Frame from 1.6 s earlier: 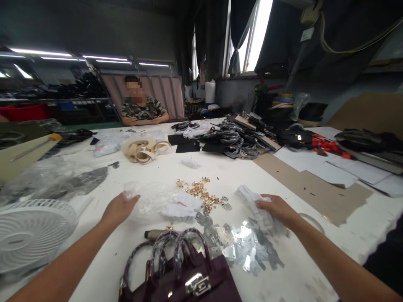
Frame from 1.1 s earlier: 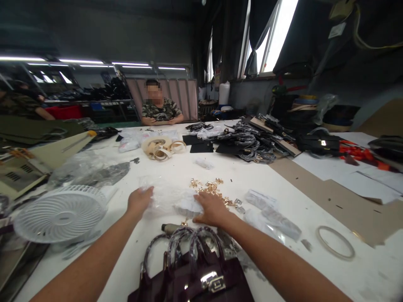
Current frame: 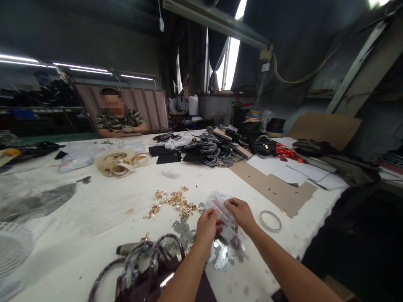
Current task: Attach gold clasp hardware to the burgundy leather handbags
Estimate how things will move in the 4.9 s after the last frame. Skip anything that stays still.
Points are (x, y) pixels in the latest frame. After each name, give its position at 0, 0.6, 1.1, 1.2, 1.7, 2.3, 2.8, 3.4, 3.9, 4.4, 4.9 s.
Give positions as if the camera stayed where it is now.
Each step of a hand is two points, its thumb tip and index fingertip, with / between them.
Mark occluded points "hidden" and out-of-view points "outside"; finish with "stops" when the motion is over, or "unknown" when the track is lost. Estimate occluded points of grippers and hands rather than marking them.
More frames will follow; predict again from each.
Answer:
plastic hardware packet with pink label: (219, 207) (211, 203) (210, 204) (210, 205) (209, 207) (222, 211) stops
bunch of white tissue paper: hidden hidden hidden hidden (212, 210) (221, 198) (218, 192) (227, 184) (214, 203) stops
left hand: (217, 209)/(218, 210) (214, 210)/(216, 209) (212, 209)/(216, 207) (212, 209)/(216, 207) (215, 211)/(213, 205) (219, 203)/(216, 200) (224, 201)/(217, 197) (219, 203)/(215, 199) (207, 207)/(203, 203) (212, 204)/(209, 201) (215, 204)/(214, 198)
right hand: (226, 202)/(225, 205) (218, 208)/(219, 208) (216, 206)/(216, 200) (214, 206)/(216, 205) (215, 197)/(219, 203) (227, 179)/(229, 183) (218, 173)/(224, 179) (233, 154)/(237, 159) (215, 194)/(217, 193) (219, 199)/(220, 201) (217, 198)/(221, 202)

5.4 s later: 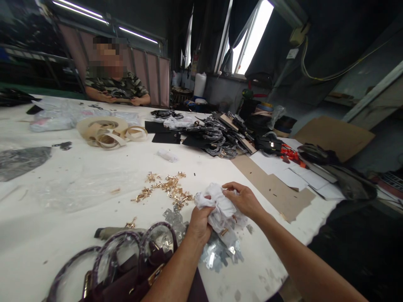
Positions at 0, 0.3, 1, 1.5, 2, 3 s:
bunch of white tissue paper: (212, 200) (209, 200) (212, 204) (225, 198) (229, 196) (230, 199)
left hand: (218, 206)/(212, 195) (216, 204)/(210, 194) (218, 202)/(214, 194) (217, 201)/(212, 195) (216, 199)/(217, 192) (233, 207)/(224, 193)
right hand: (224, 192)/(223, 193) (220, 200)/(220, 201) (217, 203)/(213, 199) (229, 178)/(231, 184) (232, 174)/(233, 181) (240, 177)/(240, 185)

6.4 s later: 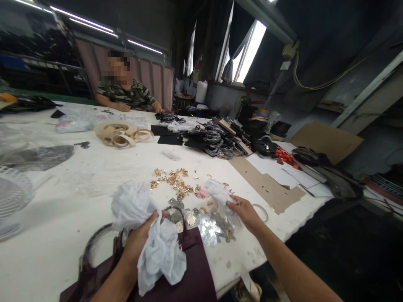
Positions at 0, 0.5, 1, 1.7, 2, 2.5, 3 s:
bunch of white tissue paper: (149, 232) (149, 233) (150, 232) (207, 193) (201, 180) (186, 175) (181, 191)
left hand: (161, 213)/(163, 213) (162, 215)/(164, 214) (163, 215)/(164, 215) (212, 198)/(209, 196) (212, 176)/(209, 173) (198, 170)/(194, 166) (192, 185)/(186, 178)
right hand: (228, 201)/(225, 200) (212, 221)/(210, 214) (220, 195)/(222, 197) (217, 178)/(218, 181) (235, 191)/(234, 191) (240, 196)/(240, 200) (236, 196)/(233, 196)

